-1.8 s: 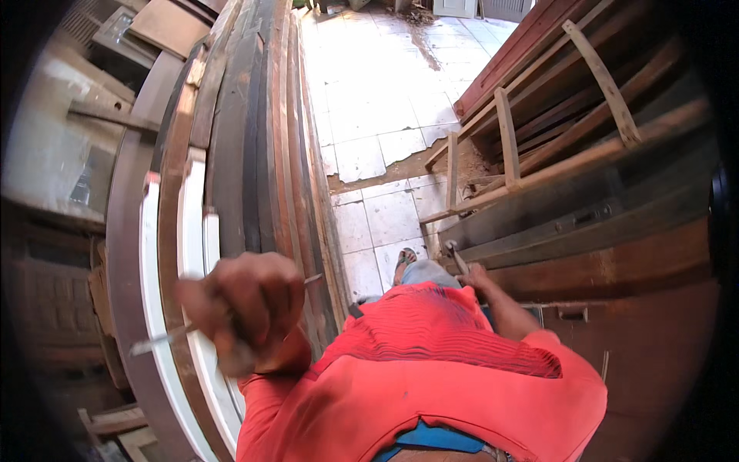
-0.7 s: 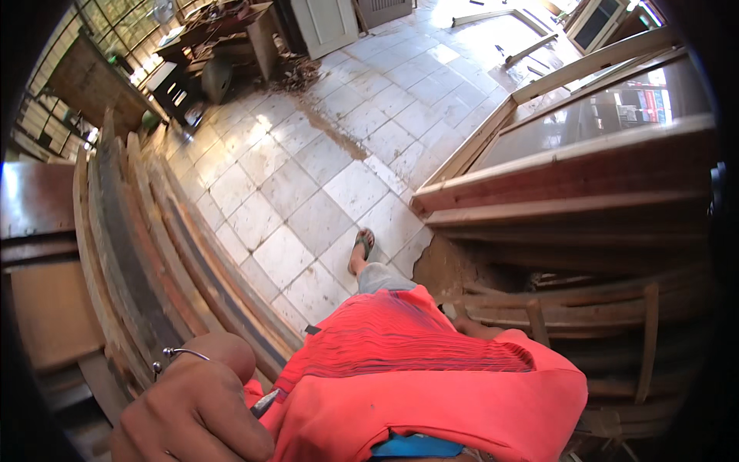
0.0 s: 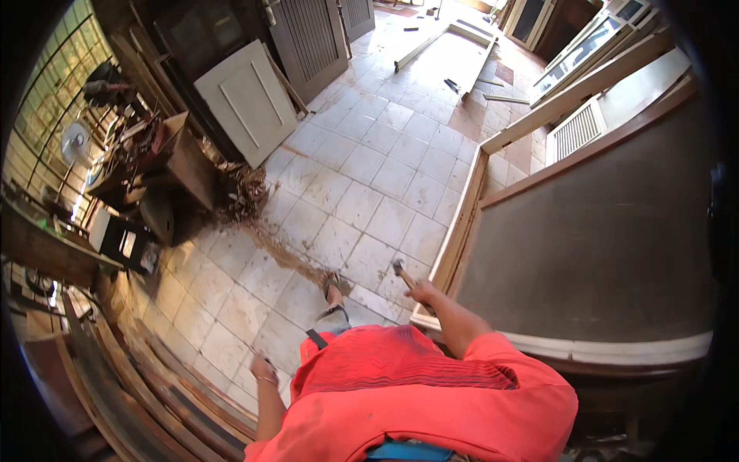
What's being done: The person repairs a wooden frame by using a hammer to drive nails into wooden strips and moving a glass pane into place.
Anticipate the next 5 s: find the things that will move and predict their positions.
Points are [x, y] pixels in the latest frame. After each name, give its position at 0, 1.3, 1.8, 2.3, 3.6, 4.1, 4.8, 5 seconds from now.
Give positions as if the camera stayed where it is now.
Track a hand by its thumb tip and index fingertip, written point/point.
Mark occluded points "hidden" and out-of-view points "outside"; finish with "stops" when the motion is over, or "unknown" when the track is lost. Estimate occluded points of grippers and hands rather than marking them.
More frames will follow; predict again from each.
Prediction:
claw hammer with wooden handle: [406, 278] [442, 105] [461, 83] [474, 69] [489, 34] [490, 32] [488, 22] [482, 17]
thin metal chisel rod: [260, 358] [321, 122] [378, 37] [392, 43] [436, 16] [444, 10] [456, 4] [456, 8]
left hand: [260, 349]/[264, 356] [324, 122]/[324, 124] [381, 41]/[380, 41] [395, 45]/[394, 44] [439, 18]/[438, 18] [445, 10]/[444, 11] [457, 4]/[456, 5] [457, 8]/[456, 9]
right hand: [409, 298]/[413, 292] [433, 109]/[436, 112] [447, 109]/[449, 114] [471, 70]/[470, 71] [485, 33]/[487, 36] [488, 30]/[489, 33] [485, 20]/[486, 22] [480, 16]/[481, 18]

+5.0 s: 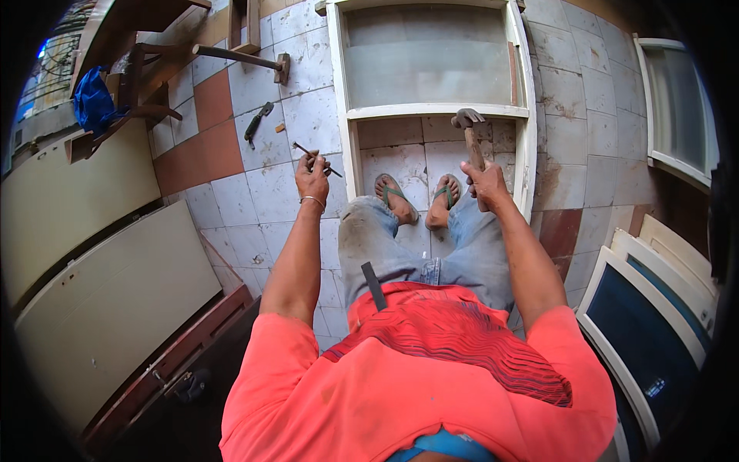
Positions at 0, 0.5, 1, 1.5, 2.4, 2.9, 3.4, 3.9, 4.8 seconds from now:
claw hammer with wooden handle: [473, 150] [426, 119] [413, 116] [378, 99] [375, 99] [368, 97] [363, 92] [362, 95] [392, 91]
thin metal chisel rod: [316, 159] [329, 98] [338, 86] [339, 85] [346, 88] [346, 88] [343, 92] stops
left hand: [319, 157]/[317, 152] [331, 96]/[329, 91] [343, 90]/[341, 87] [344, 87]/[343, 83] [349, 90]/[349, 87] [348, 92]/[348, 88] [346, 94]/[346, 90] [343, 95]/[342, 93] [343, 88]/[344, 88]
right hand: [464, 169]/[470, 175] [419, 134]/[426, 137] [407, 133]/[412, 131] [377, 116]/[384, 117] [373, 115]/[381, 118] [365, 110]/[373, 109] [361, 107]/[371, 108] [360, 107]/[372, 112] [393, 99]/[402, 106]

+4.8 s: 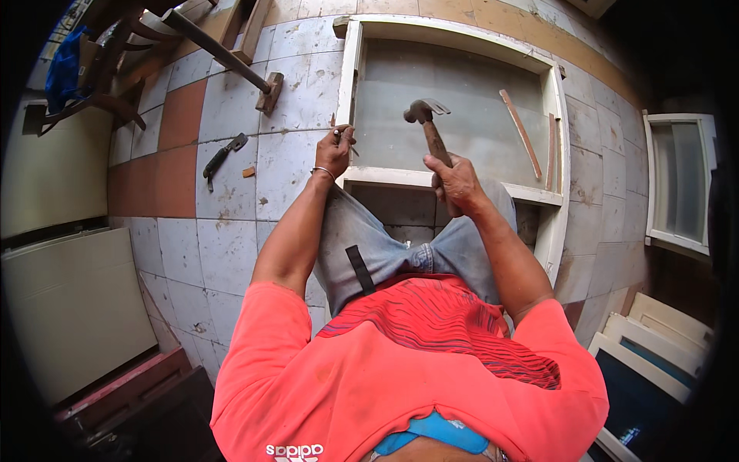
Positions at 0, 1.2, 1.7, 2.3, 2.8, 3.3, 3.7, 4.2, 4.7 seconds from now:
claw hammer with wooden handle: [436, 144] [527, 261] [527, 261] [527, 261] hidden hidden hidden hidden hidden
thin metal chisel rod: [344, 141] [376, 193] [389, 195] [369, 118] [353, 121] [355, 99] [340, 88] [376, 82] [459, 171]
frosted glass pane: [450, 129] [450, 129] [450, 129] [450, 129] [452, 142] [454, 133] [445, 107] [458, 49] [517, 24]
short wooden beading strip: [551, 152] [547, 141] [552, 131] [588, 205] stops
short wooden beading strip: [521, 134] [519, 130] [547, 125] [585, 196] stops
left hand: [349, 130]/[349, 131] [356, 169]/[363, 165] [377, 172]/[382, 169] [342, 71]/[353, 72] [346, 83]/[352, 86] [358, 75]/[364, 78] [354, 77]/[361, 81] [391, 69]/[393, 72] [477, 152]/[466, 157]
right hand: [430, 157]/[436, 171] [523, 161]/[549, 157] [550, 160]/[556, 152] [504, 118]/[512, 110] [445, 92]/[457, 101] [448, 86]/[464, 98] [454, 64]/[475, 80] outside/[510, 8] [590, 5]/[616, 39]

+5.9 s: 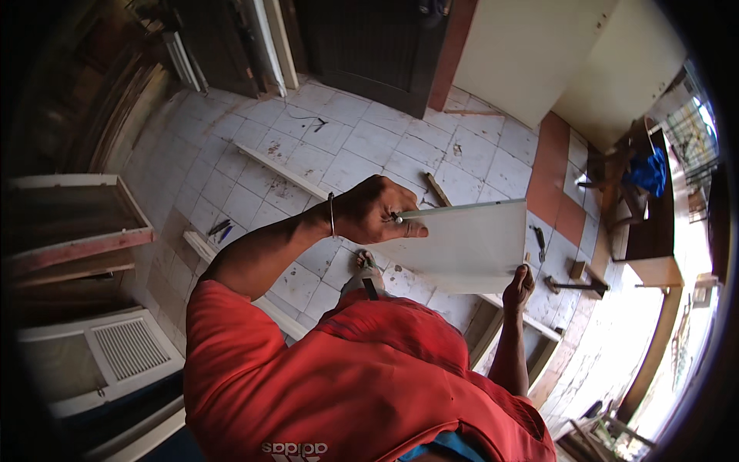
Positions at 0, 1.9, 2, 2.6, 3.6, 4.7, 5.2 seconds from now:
thin metal chisel rod: [397, 217] hidden hidden hidden hidden [118, 122] [122, 104]
frosted glass pane: [460, 243] [161, 105] [161, 101] [152, 89] [168, 69] [171, 67] [175, 63]
left hand: [418, 235]/[410, 227] [148, 97]/[145, 105] [147, 94]/[145, 101] [151, 75]/[148, 78] [132, 120]/[134, 125] [123, 115]/[123, 119] [128, 96]/[128, 99]
right hand: [524, 266]/[515, 272] [206, 53]/[210, 53] [200, 52]/[203, 51] [158, 67]/[157, 66] [159, 56]/[163, 54] [163, 58]/[166, 57] [170, 51]/[172, 49]

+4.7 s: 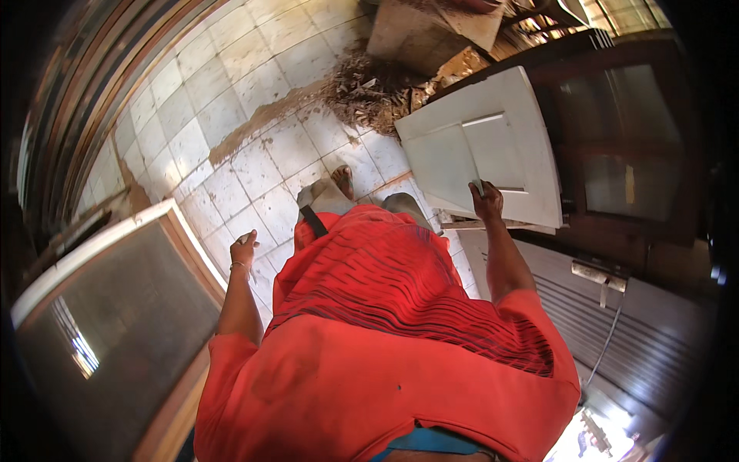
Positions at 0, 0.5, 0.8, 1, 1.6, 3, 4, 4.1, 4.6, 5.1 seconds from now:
thin metal chisel rod: [251, 266] [240, 167] [265, 154] [277, 137] [311, 63] [464, 260] [479, 379] [479, 375] [473, 390] [492, 425]
frosted glass pane: [445, 167] [455, 158] [465, 155] [468, 163] [466, 152] hidden hidden hidden hidden hidden
left hand: [255, 231]/[255, 236] [262, 132]/[258, 139] [290, 130]/[283, 138] [304, 120]/[298, 125] [346, 58]/[341, 60] [467, 266]/[469, 266] [477, 383]/[478, 379] [477, 381]/[477, 377] [474, 393]/[474, 390] [490, 428]/[490, 425]
right hand: [472, 185]/[478, 182] [497, 175]/[501, 172] [501, 171]/[516, 166] [484, 179]/[504, 173] [405, 244]/[403, 252] [362, 348]/[356, 346] [367, 387]/[363, 384] [368, 395]/[363, 392] [428, 441]/[425, 440] [416, 438]/[414, 437]

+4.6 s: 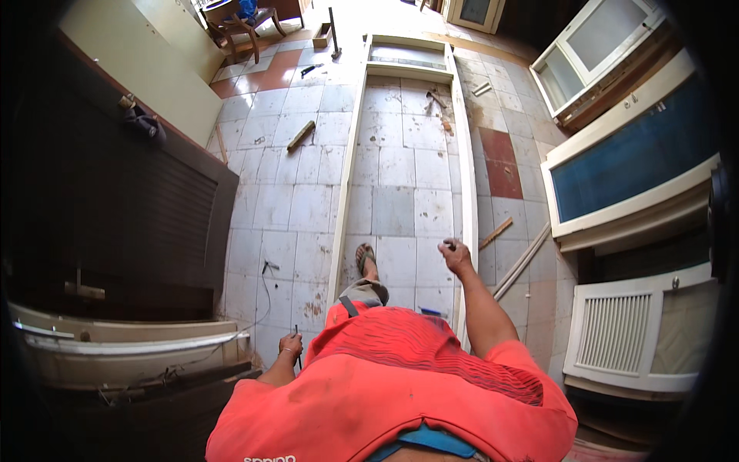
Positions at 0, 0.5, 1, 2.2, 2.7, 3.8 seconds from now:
thin metal chisel rod: [297, 344] [301, 157] [310, 139] [345, 60] [343, 35] hidden
left hand: [298, 331]/[297, 333] [306, 149]/[306, 153] [316, 133]/[313, 136] [347, 56]/[345, 59] [340, 33]/[337, 34] [340, 7]/[337, 11]
right hand: [440, 246]/[446, 242] [458, 251]/[459, 250] [449, 111]/[452, 116] [448, 51]/[451, 56] [420, 22]/[423, 26] [394, 52]/[395, 56]

